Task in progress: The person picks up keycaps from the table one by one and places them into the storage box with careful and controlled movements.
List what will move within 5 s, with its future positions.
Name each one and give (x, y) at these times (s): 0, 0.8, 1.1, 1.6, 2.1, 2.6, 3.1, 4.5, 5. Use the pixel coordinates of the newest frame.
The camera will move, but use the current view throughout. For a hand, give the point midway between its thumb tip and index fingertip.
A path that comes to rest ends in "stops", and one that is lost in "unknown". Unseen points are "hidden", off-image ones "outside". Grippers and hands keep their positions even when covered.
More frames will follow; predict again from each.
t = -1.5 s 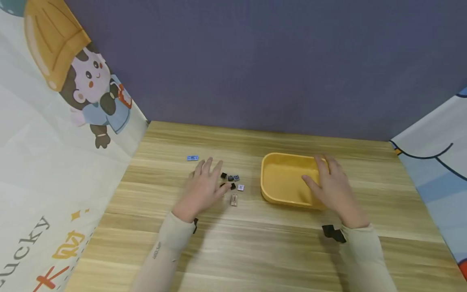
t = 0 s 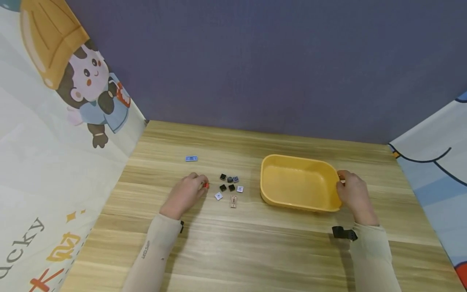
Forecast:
red keycap: (207, 186) (243, 174) (268, 175) (267, 182) stops
long blue keycap: (191, 158) (191, 158) (191, 158) (191, 158) (191, 158) (191, 158) (191, 159) (225, 159) (261, 169)
left hand: (208, 188) (247, 176) (271, 177) (272, 172) (250, 166) (198, 159) (186, 160) (221, 162) (258, 170)

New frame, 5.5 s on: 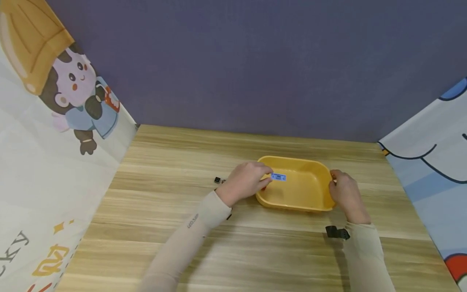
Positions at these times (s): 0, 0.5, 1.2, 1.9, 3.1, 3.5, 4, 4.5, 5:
long blue keycap: (278, 177) (277, 192) stops
black keycap: (217, 180) (217, 180) (217, 180) (217, 180) (217, 180) (217, 179) (227, 176) (256, 176) (261, 189)
left hand: (275, 178) (279, 178) (250, 168) (217, 173) (217, 180) (217, 180) (227, 177) (258, 177) (266, 177)

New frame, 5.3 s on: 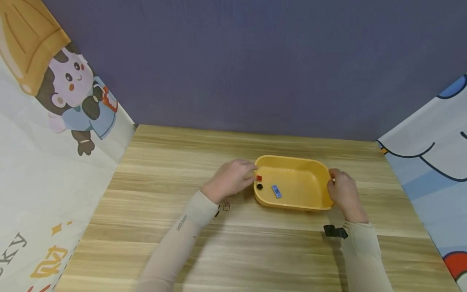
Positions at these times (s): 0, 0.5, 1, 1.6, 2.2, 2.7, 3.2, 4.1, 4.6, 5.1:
gray keycap: (229, 181) (229, 181) (229, 181) (229, 180) (229, 179) (246, 174) (269, 177) (273, 193) stops
left hand: (258, 174) (239, 178) (229, 184) (228, 187) (229, 185) (246, 177) (268, 182) (242, 179) (235, 189) (233, 195)

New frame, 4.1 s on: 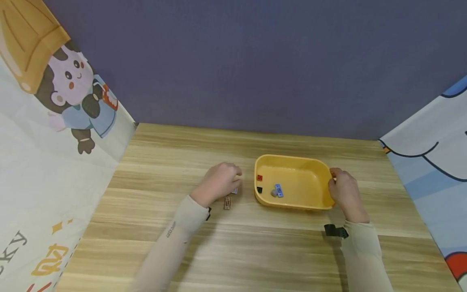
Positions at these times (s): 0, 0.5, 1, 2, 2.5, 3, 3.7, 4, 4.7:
white keycap: (235, 191) (235, 191) (235, 190) (238, 183) (252, 181) (270, 184) (269, 190) stops
left hand: (243, 179) (236, 188) (234, 194) (237, 186) (252, 184) (270, 186) (255, 176) (238, 174) (223, 183)

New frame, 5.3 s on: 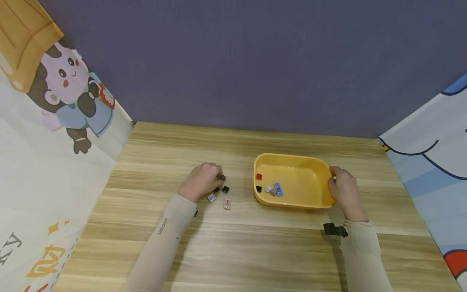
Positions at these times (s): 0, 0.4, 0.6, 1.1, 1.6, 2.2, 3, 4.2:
dark gray keycap: (223, 178) (232, 174) (240, 173) (266, 172) (264, 185) stops
black keycap: (225, 190) (225, 190) (225, 190) hidden hidden hidden (226, 190) (249, 180)
left hand: (223, 181) (233, 179) (241, 176) (267, 176) (266, 174) (239, 180) (224, 191) (249, 182)

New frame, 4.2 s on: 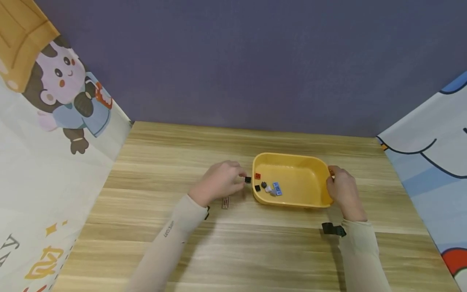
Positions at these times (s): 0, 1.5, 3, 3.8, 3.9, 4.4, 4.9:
black keycap: (248, 179) (267, 191) stops
white keycap: (211, 198) (211, 198) (218, 189) (264, 192) (263, 196) stops
left hand: (247, 182) (215, 190) (217, 196) (263, 188) (262, 186) (235, 186) (223, 203)

